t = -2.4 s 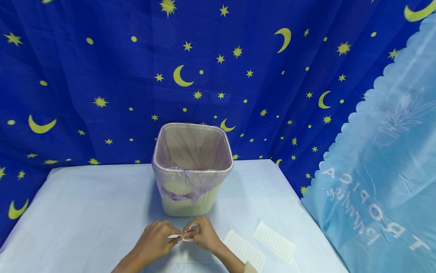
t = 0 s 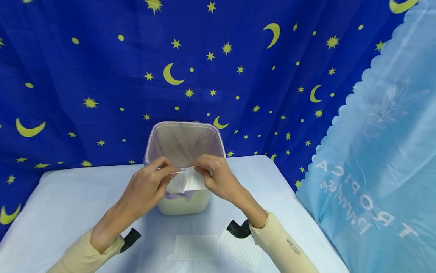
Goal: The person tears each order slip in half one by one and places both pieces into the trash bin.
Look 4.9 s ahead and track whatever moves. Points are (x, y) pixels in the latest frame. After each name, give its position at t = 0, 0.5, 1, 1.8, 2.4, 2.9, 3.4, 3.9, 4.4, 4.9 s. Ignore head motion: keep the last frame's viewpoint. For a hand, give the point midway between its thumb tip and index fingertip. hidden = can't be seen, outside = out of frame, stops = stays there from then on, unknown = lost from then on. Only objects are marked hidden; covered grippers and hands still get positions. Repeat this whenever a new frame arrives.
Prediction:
white lined order slip: (185, 180) (183, 156) (181, 149) (181, 156) hidden hidden hidden hidden hidden hidden
left hand: (174, 175) (172, 150) (170, 144) (170, 152) (175, 146) (169, 150) (168, 193) (187, 222) (187, 231) (187, 242)
right hand: (193, 168) (193, 144) (196, 139) (196, 150) (194, 147) (195, 153) (200, 191) (194, 211) (198, 230) (198, 237)

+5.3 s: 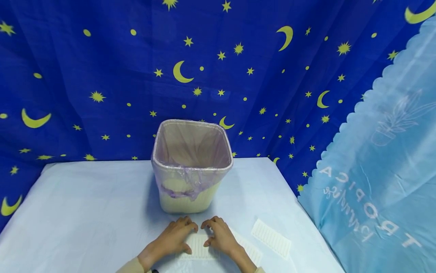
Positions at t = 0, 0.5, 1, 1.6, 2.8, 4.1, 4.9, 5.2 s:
white lined order slip: (197, 246) (198, 245) (197, 246) (197, 246) (189, 241) (193, 240) (187, 242) (188, 244)
left hand: (193, 245) (192, 247) (190, 247) (189, 247) (187, 236) (182, 231) (184, 238) (185, 241)
right hand: (200, 238) (199, 240) (200, 243) (199, 241) (190, 229) (189, 227) (185, 232) (189, 234)

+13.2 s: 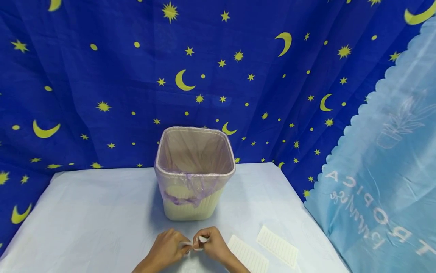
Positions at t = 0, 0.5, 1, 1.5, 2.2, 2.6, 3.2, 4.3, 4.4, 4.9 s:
white lined order slip: (193, 244) (194, 242) (194, 241) (197, 228) (196, 198) (193, 174) (194, 147) (193, 161) (195, 162) hidden
left hand: (191, 249) (193, 244) (193, 243) (189, 229) (176, 191) (170, 165) (178, 145) (181, 156) (181, 158) (189, 157)
right hand: (191, 247) (192, 241) (192, 240) (197, 225) (202, 194) (206, 170) (212, 143) (207, 155) (207, 157) (210, 152)

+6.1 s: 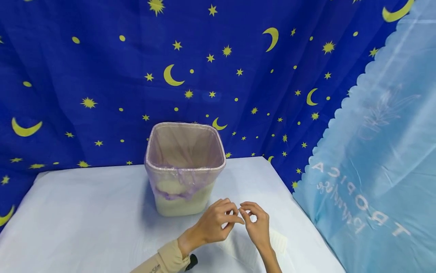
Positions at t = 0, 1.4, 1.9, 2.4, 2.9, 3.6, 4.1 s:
white lined order slip: (238, 247) (238, 247) (238, 247) (236, 246) (232, 247) (215, 246) (202, 247)
left hand: (237, 222) (233, 238) (233, 242) (233, 243) (228, 240) (211, 241) (199, 241)
right hand: (238, 211) (236, 235) (233, 238) (233, 240) (233, 243) (220, 241) (203, 239)

